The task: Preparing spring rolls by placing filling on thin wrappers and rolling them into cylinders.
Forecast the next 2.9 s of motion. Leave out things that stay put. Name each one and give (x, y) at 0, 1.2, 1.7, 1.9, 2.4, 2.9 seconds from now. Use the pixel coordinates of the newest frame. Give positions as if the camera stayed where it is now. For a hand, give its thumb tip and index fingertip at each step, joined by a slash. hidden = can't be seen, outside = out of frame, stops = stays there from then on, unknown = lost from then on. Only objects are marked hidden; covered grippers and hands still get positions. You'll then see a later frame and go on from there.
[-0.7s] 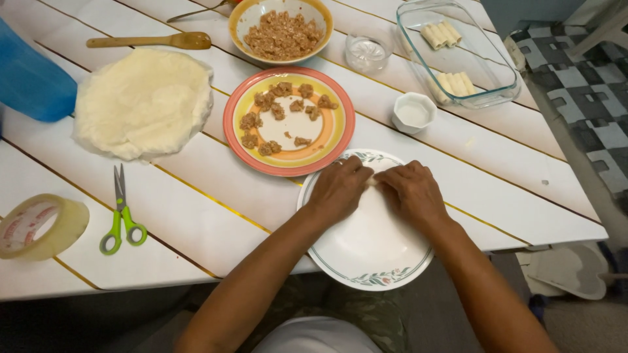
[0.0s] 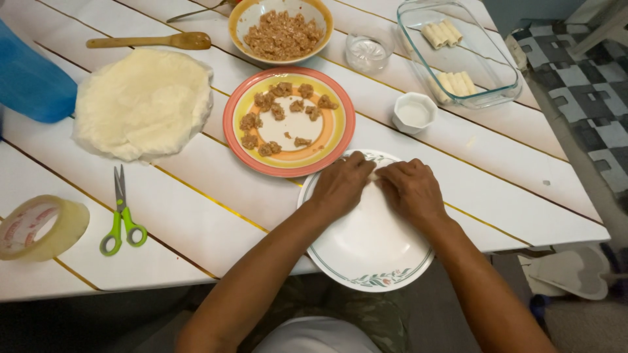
pale spring roll: (374, 176) (378, 187) (373, 203) (373, 210) (365, 217) (356, 221)
left hand: (367, 179)/(370, 170) (370, 187)/(371, 186) (377, 211)/(384, 198) (370, 211)/(374, 201) (360, 218)/(366, 205) (359, 225)/(365, 208)
right hand: (384, 179)/(380, 176) (380, 193)/(379, 182) (385, 209)/(379, 205) (375, 224)/(379, 202) (368, 225)/(373, 196) (366, 228)/(366, 214)

